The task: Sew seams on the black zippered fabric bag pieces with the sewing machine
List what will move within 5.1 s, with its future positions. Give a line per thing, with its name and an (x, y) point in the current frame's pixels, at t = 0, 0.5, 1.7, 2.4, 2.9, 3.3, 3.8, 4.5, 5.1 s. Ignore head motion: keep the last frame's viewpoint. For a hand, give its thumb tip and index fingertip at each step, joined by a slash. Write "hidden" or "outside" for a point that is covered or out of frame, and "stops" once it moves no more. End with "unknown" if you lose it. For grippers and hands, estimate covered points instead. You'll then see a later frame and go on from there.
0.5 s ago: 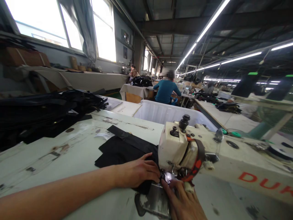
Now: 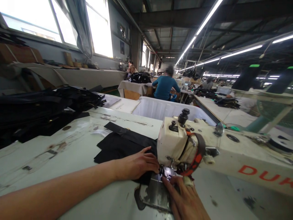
black zippered fabric bag piece: (128, 152) (128, 153) (138, 212) (140, 203) (140, 204) (141, 202) stops
left hand: (151, 170)/(162, 177) (152, 169)/(158, 164) outside/(158, 207) (151, 200)/(158, 210) (158, 218)/(162, 210) (155, 210)/(159, 209) (160, 211)/(163, 209) (161, 207)/(168, 209) (161, 202)/(163, 206)
right hand: (176, 195)/(163, 179) (176, 196)/(164, 179) (180, 213)/(180, 216) outside/(172, 215) outside/(167, 218) outside/(168, 219) outside/(170, 208) outside/(172, 210) outside/(169, 213)

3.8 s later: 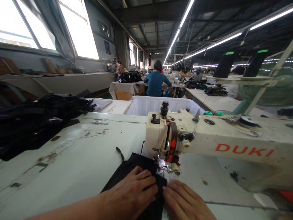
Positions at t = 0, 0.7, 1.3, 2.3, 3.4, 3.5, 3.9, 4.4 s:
black zippered fabric bag piece: (136, 193) (137, 193) (136, 195) (129, 190) stops
left hand: (154, 199)/(157, 197) (156, 196)/(161, 196) (155, 191)/(157, 194) (153, 188)/(155, 179) (155, 186)/(155, 177) (155, 185)/(155, 176) (156, 184)/(156, 176) (155, 178)/(157, 172)
right hand: (174, 203)/(163, 195) (174, 203)/(165, 196) (176, 210)/(163, 199) (161, 184)/(156, 172) (160, 182)/(156, 169) (160, 182)/(156, 169) (161, 183)/(157, 168) (162, 182)/(156, 169)

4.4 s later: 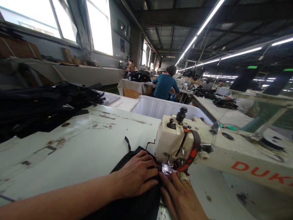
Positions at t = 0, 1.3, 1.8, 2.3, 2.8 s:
black zippered fabric bag piece: (132, 187) outside outside outside outside
left hand: (158, 182)/(160, 176) outside outside outside outside
right hand: (164, 187)/(160, 173) outside outside outside outside

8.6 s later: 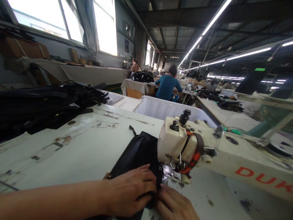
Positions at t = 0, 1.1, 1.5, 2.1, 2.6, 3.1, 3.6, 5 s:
black zippered fabric bag piece: (134, 172) (137, 161) (138, 154) (139, 150) (127, 187) (126, 190) (124, 195) (125, 197)
left hand: (151, 196)/(160, 194) (149, 181)/(160, 187) (153, 171)/(162, 177) (153, 162)/(161, 159) (136, 198)/(134, 187) (141, 189)/(142, 193) (141, 188)/(142, 189) (149, 195)/(149, 194)

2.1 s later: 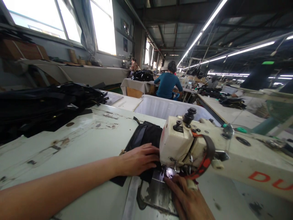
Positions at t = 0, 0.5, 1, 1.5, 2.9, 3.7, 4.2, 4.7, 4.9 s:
black zippered fabric bag piece: (140, 152) (128, 192) (127, 196) (125, 202) (125, 206) (128, 207) (127, 201) (126, 197) (126, 197)
left hand: (155, 163)/(163, 161) (138, 203)/(136, 191) (143, 195)/(144, 198) (143, 194)/(144, 194) (152, 202)/(152, 200) outside outside/(175, 205) (153, 214)/(170, 206) (153, 215)/(172, 205)
right hand: (180, 193)/(165, 179) (185, 205)/(173, 194) outside outside outside/(151, 211) outside/(152, 218) outside outside outside

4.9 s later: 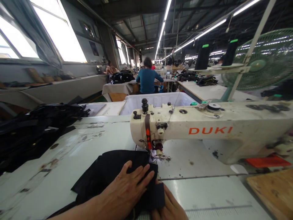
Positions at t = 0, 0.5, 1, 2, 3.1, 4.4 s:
black zippered fabric bag piece: (119, 183) (119, 183) (117, 181) (117, 181) (120, 181) (121, 171)
left hand: (142, 186)/(155, 174) (145, 181)/(154, 170) (147, 178)/(152, 176) (148, 178)/(153, 172) (146, 177)/(155, 173) (142, 168)/(148, 166)
right hand: (149, 206)/(145, 199) (152, 201)/(147, 192) unknown

